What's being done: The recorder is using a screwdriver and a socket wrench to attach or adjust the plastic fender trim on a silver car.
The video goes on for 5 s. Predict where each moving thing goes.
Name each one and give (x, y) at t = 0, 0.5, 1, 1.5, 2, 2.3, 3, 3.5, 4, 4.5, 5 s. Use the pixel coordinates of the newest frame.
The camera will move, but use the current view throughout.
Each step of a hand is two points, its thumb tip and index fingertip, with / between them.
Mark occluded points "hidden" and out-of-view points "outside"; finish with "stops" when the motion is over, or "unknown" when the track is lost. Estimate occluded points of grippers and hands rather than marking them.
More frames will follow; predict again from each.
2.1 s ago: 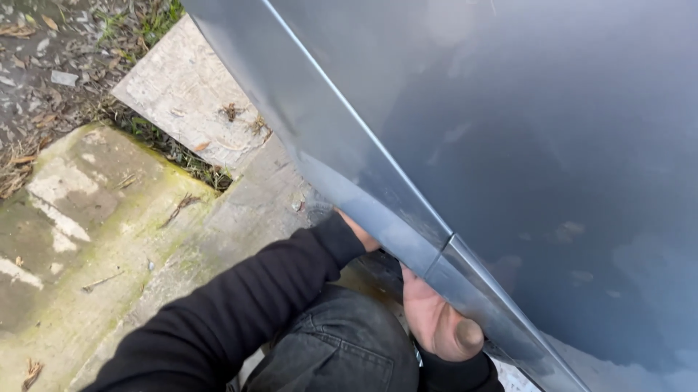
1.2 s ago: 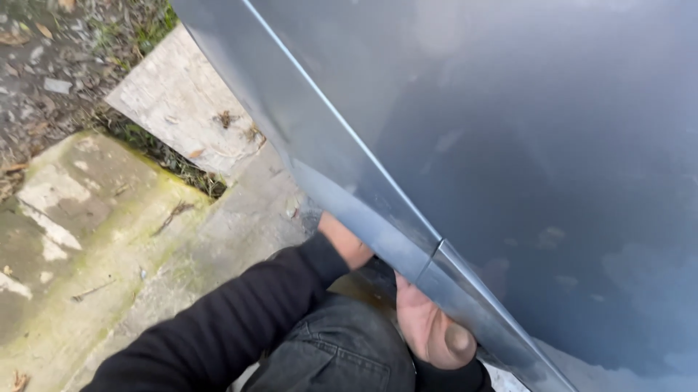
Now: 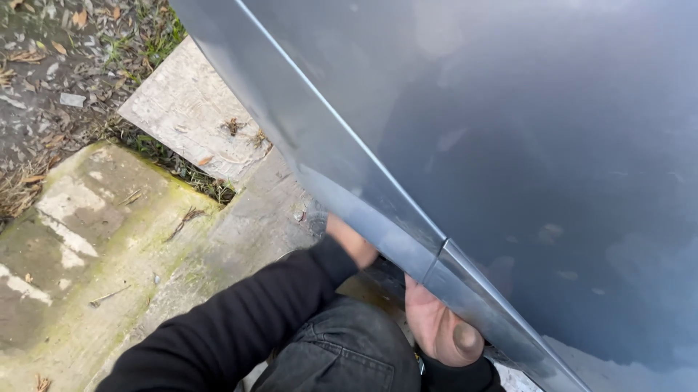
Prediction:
left hand: (380, 229)/(384, 215) (387, 227)/(391, 216) (395, 223)/(397, 212) (392, 224)/(396, 213) (392, 227)/(393, 217) (397, 225)/(401, 218) (394, 222)/(398, 210) (396, 229)/(400, 216) (394, 222)/(400, 212) (386, 225)/(390, 215) (380, 234)/(384, 222)
right hand: (470, 333)/(456, 259) (466, 330)/(452, 260) (469, 333)/(457, 258) (471, 335)/(455, 260) (474, 334)/(458, 262) (475, 334)/(456, 261) (469, 336)/(457, 242) (467, 333)/(452, 254) (473, 346)/(453, 253) (471, 346)/(454, 247) (479, 343)/(452, 256)

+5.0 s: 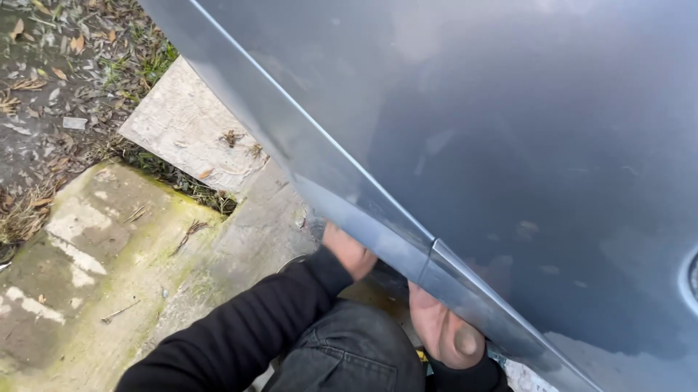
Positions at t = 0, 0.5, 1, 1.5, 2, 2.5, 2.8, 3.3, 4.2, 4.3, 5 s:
left hand: (379, 235)/(383, 223) (389, 236)/(389, 223) (388, 224)/(392, 215) (385, 222)/(388, 209) (389, 218)/(391, 204) (386, 226)/(390, 216) (377, 234)/(379, 219) (380, 215)/(385, 202) (376, 229)/(382, 222) (380, 226)/(384, 221) (379, 215)/(388, 204)

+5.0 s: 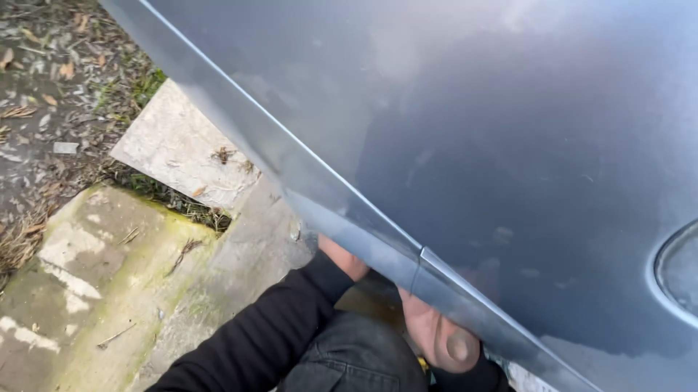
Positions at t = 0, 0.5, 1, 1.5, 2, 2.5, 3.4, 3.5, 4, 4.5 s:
left hand: (369, 219)/(378, 208) (375, 228)/(376, 219) (369, 228)/(369, 217) (371, 244)/(371, 229) (374, 230)/(376, 228) (371, 223)/(376, 220) (376, 216)/(377, 208) (374, 219)/(375, 215) (366, 232)/(367, 222) (372, 270)/(355, 273)
right hand: (461, 345)/(436, 243) (462, 342)/(426, 250) (458, 335)/(425, 247) (454, 330)/(431, 248) (457, 330)/(433, 253) (423, 300)/(423, 242) (389, 276)/(396, 235) (392, 280)/(395, 241) (411, 299)/(415, 251) (389, 250)/(382, 239)

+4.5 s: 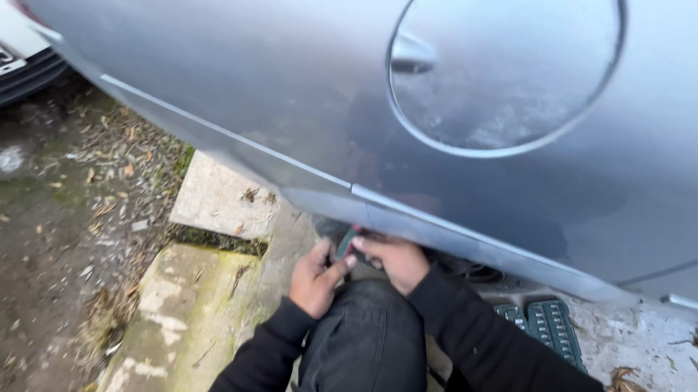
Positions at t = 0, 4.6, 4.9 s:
ratchet socket wrench with green handle: (347, 243) (509, 384) outside
left hand: (350, 259)/(337, 265) (388, 204)/(372, 199) (408, 217)/(370, 207)
right hand: (361, 238)/(354, 230) outside outside

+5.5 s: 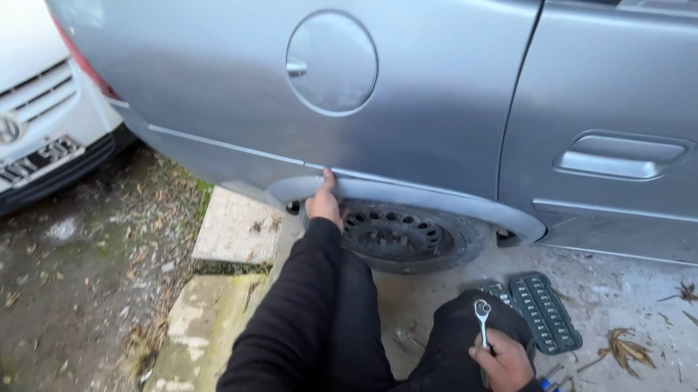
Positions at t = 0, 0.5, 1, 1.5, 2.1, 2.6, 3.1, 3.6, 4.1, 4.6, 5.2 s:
ratchet socket wrench with green handle: (484, 333) (484, 327) (483, 333) (482, 328) (477, 338) (470, 332) (467, 329) (462, 330) (417, 232) (428, 220) (416, 217)
left hand: (328, 167)/(333, 181) (326, 175)/(337, 175) (324, 169)/(333, 175) (325, 169)/(337, 177) (335, 169)/(343, 176) (365, 180)/(350, 188) (373, 183)/(370, 176) (379, 185)/(382, 180) (384, 190)/(388, 187) stops
right hand: (474, 349)/(480, 353) (474, 342)/(480, 347) (473, 349)/(483, 354) (469, 340)/(476, 347) (466, 348)/(476, 350) (460, 347)/(469, 347) (457, 343)/(465, 344) (452, 344)/(461, 346) (407, 236)/(414, 237) (416, 218)/(425, 221) (406, 210)/(410, 202)

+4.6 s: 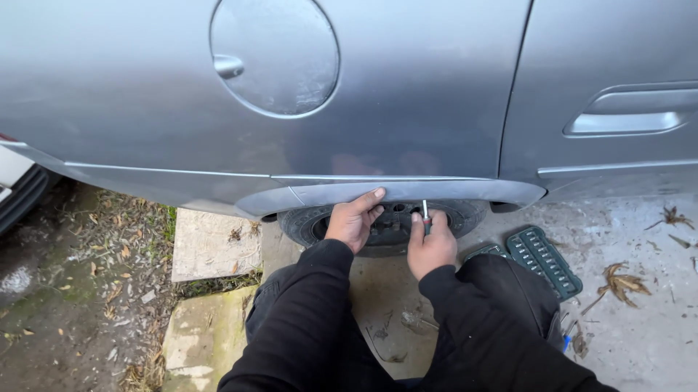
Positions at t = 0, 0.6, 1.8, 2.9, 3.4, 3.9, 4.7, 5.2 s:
ratchet socket wrench with green handle: (425, 216) (412, 214) (409, 210) (410, 207) (405, 207) hidden hidden hidden
left hand: (379, 192)/(377, 186) (376, 193)/(378, 186) (372, 191)/(373, 184) (359, 189)/(357, 177) (363, 188)/(359, 181) stops
right hand: (412, 216)/(422, 216) (399, 208)/(403, 199) (393, 210)/(392, 204) (397, 206)/(399, 197) (402, 204)/(399, 199) (407, 201)/(407, 194) (431, 191)/(431, 189) (430, 193)/(427, 192)

